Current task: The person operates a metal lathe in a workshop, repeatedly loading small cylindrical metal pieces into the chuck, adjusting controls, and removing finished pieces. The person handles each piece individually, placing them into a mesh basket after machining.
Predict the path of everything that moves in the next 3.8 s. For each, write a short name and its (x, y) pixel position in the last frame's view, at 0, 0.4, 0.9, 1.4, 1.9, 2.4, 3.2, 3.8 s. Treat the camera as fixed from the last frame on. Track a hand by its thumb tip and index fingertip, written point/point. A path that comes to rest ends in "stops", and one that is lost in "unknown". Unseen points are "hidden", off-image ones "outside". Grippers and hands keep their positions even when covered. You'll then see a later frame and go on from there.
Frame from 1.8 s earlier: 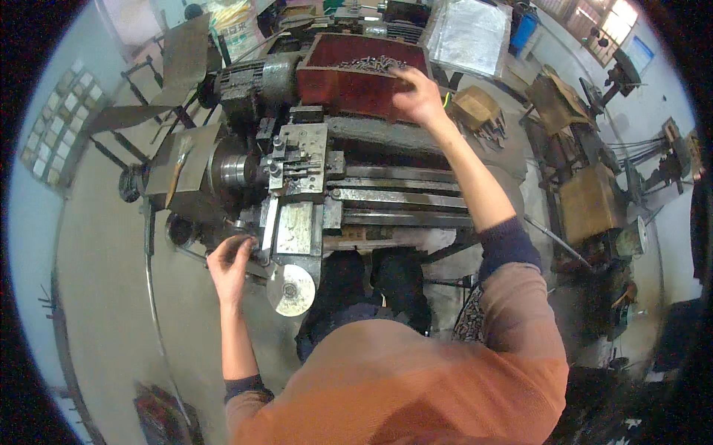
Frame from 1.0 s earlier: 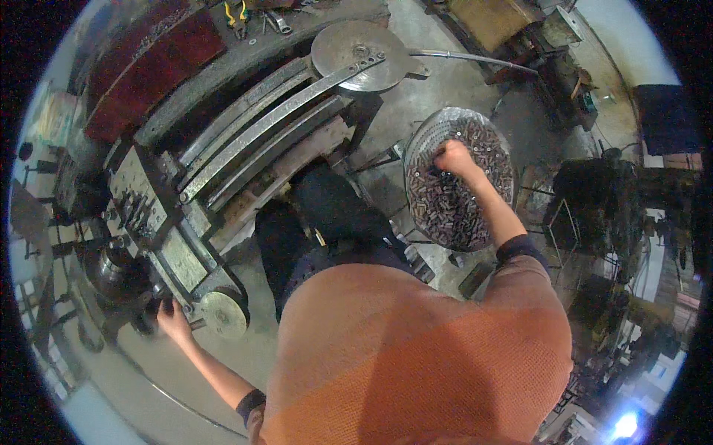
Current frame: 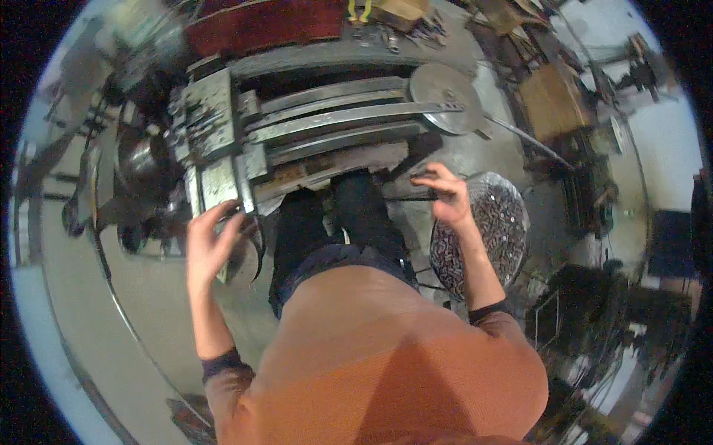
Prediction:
long curved clamping lever: (116, 303) (116, 303) (116, 303) (128, 323) (111, 320) (106, 327) stops
steel lever with large grey disc: (446, 98) (446, 98) (446, 98) hidden hidden hidden (471, 99) (446, 98)
lathe carriage with tool holders: (208, 117) (208, 117) (208, 117) (208, 117) (208, 117) (208, 117) (275, 87) (220, 113)
small metal cylinder: (419, 180) (304, 180) (202, 186) (176, 144) (176, 141) (175, 143) hidden hidden
left hand: (238, 217)/(233, 201) (301, 188)/(296, 197) (193, 211)/(187, 199) (138, 343)/(127, 340) (122, 354)/(121, 352) (120, 304)/(114, 300) (150, 269)/(147, 268) (149, 241)/(149, 240)
right hand: (428, 203)/(417, 181) (342, 214)/(311, 196) (231, 180)/(213, 180) (185, 143)/(183, 134) (183, 146)/(180, 141) (186, 146)/(178, 138) (518, 139)/(519, 132) (504, 175)/(512, 176)

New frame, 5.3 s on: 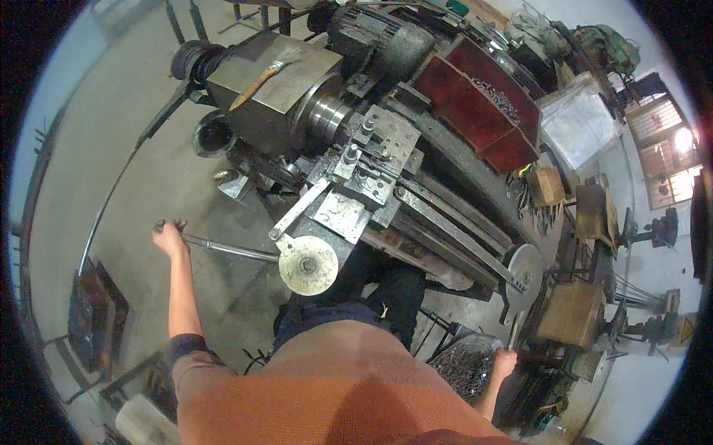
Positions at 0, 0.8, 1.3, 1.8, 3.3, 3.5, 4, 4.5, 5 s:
long curved clamping lever: (120, 176) (120, 176) (120, 176) (120, 176) (120, 176) (120, 176) (154, 180) (120, 155) (117, 174)
small metal cylinder: hidden hidden hidden hidden (338, 141) (343, 124) (344, 126) (345, 124) hidden
left hand: (169, 225)/(163, 219) (198, 184)/(193, 179) (239, 178)/(235, 180) (196, 163)/(192, 156) (292, 149)/(290, 155) (163, 155)/(166, 147) (144, 216)/(141, 212) (113, 169)/(111, 161) (224, 173)/(226, 166)
right hand: (503, 351)/(506, 354) (534, 325)/(546, 325) (504, 334)/(512, 331) (465, 167)/(462, 143) (346, 162)/(343, 150) (351, 129)/(346, 120) (349, 129)/(350, 124) (348, 131)/(350, 123) (478, 198)/(476, 179)

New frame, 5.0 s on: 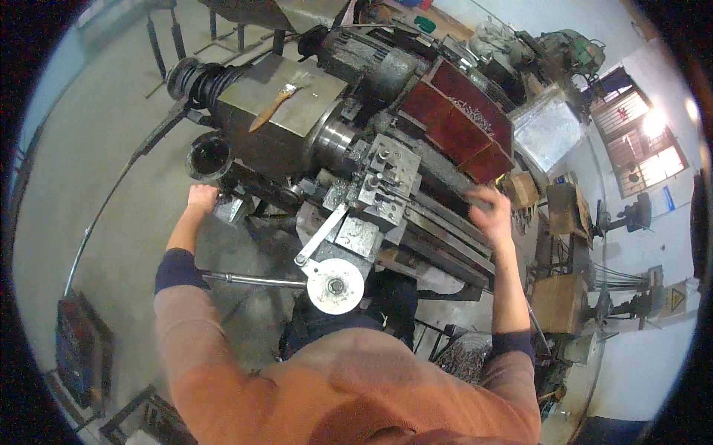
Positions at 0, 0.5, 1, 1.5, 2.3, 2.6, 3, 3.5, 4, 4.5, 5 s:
long curved clamping lever: (115, 187) (115, 187) (115, 187) (115, 187) (115, 187) (115, 187) (115, 187) (115, 187) (115, 187) (115, 187) (137, 228)
lathe carriage with tool holders: (387, 181) (376, 181) (377, 182) (379, 178) (383, 164) (386, 165) (388, 168) stops
left hand: (214, 203)/(215, 195) (170, 245)/(165, 241) (164, 264)/(165, 260) (160, 252)/(155, 242) (219, 191)/(224, 192) (221, 191)/(225, 193) (221, 188)/(225, 191) (196, 202)/(188, 200) (231, 209)/(225, 208) (189, 197)/(183, 187) (145, 239)/(128, 236)
right hand: (472, 211)/(469, 196) (526, 316)/(530, 311) (505, 341)/(509, 340) (498, 341)/(501, 340) (514, 332)/(517, 332) (499, 341)/(504, 345) (516, 326)/(522, 330) (493, 326)/(508, 321) (491, 316)/(496, 310) (466, 201)/(467, 184) (348, 162)/(348, 156)

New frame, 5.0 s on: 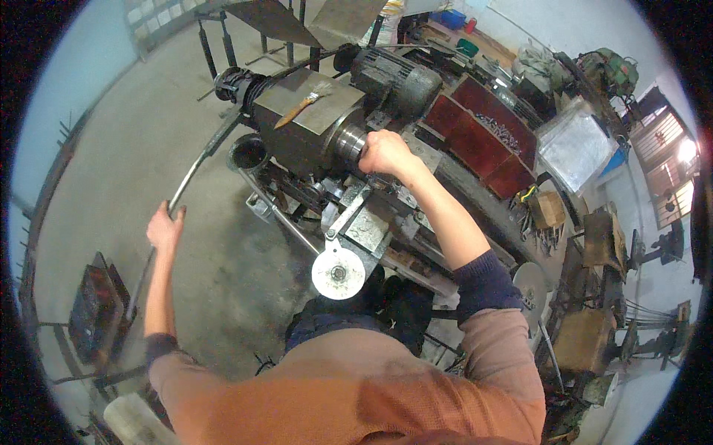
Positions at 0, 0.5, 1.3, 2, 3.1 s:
long curved clamping lever: (178, 195) (204, 179) stops
small metal cylinder: (362, 156) (424, 204) (513, 149) hidden hidden
small metal cylinder: hidden hidden hidden (491, 379) (502, 321)
left hand: (184, 209)/(169, 205) (227, 201)/(220, 186) (307, 198)/(301, 193) (295, 191)/(289, 183) (342, 201)/(341, 191)
right hand: (369, 162)/(371, 157) (425, 245)/(422, 214) (507, 172)/(512, 148) (487, 380)/(493, 379) (494, 338)/(500, 324)

